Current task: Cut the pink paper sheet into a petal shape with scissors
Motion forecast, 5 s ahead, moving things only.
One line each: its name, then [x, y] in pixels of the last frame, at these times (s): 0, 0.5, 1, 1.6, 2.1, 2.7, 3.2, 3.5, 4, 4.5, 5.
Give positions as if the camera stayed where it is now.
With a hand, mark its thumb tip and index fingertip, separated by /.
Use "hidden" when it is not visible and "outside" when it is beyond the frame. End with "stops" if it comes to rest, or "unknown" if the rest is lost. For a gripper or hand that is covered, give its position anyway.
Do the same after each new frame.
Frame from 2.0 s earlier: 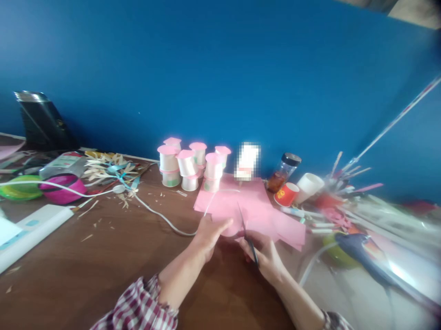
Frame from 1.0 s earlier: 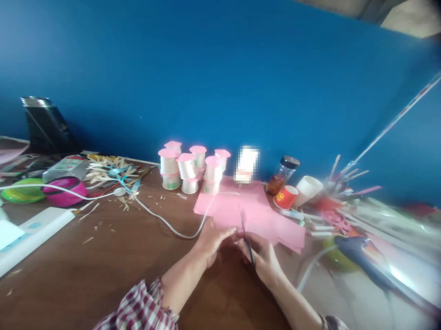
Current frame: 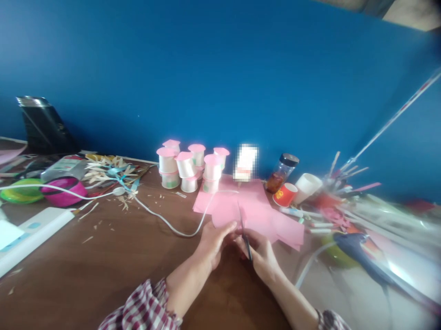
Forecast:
left hand: [238, 222]/[237, 220] [237, 222]/[235, 220] [238, 223]/[235, 222] [238, 223]/[234, 223] [238, 224]/[236, 222] [239, 224]/[235, 224] [238, 224]/[237, 222] [239, 224]/[237, 223] [238, 224]/[235, 225] [237, 223]/[233, 221] [228, 216]/[225, 216]

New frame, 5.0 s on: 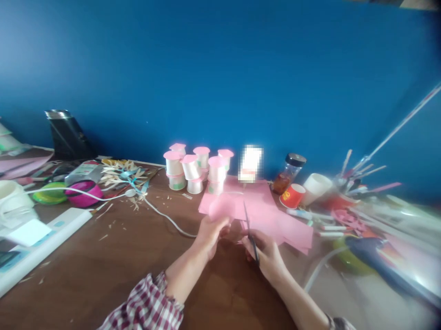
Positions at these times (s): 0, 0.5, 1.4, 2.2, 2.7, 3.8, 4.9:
left hand: [231, 217]/[229, 217] [231, 215]/[228, 217] [237, 222]/[234, 219] [237, 222]/[235, 219] [238, 223]/[238, 223] stops
right hand: [243, 238]/[242, 236] [242, 241]/[240, 236] [237, 241]/[233, 234] stops

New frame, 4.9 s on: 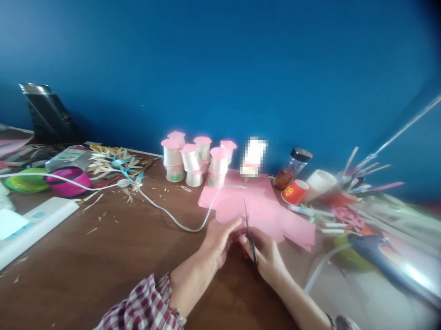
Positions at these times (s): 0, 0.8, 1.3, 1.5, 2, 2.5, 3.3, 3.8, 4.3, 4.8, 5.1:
left hand: [245, 217]/[243, 217] [243, 217]/[241, 220] [242, 216]/[238, 217] [242, 217]/[238, 217] [242, 215]/[240, 216] [242, 215]/[238, 215] [243, 215]/[238, 213] [244, 216]/[236, 211] [243, 216]/[237, 212] [243, 216]/[236, 212] [244, 219]/[239, 215]

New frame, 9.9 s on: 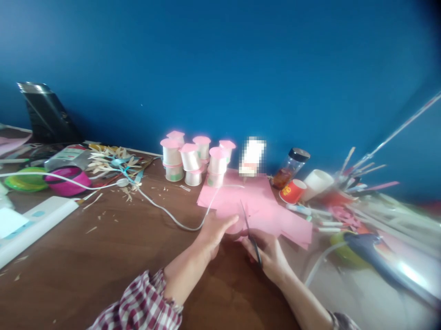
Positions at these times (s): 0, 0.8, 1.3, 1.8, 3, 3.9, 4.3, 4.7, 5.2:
left hand: [240, 215]/[233, 209] [240, 214]/[234, 209] [241, 213]/[237, 209] [245, 223]/[243, 215] [243, 218]/[241, 220] stops

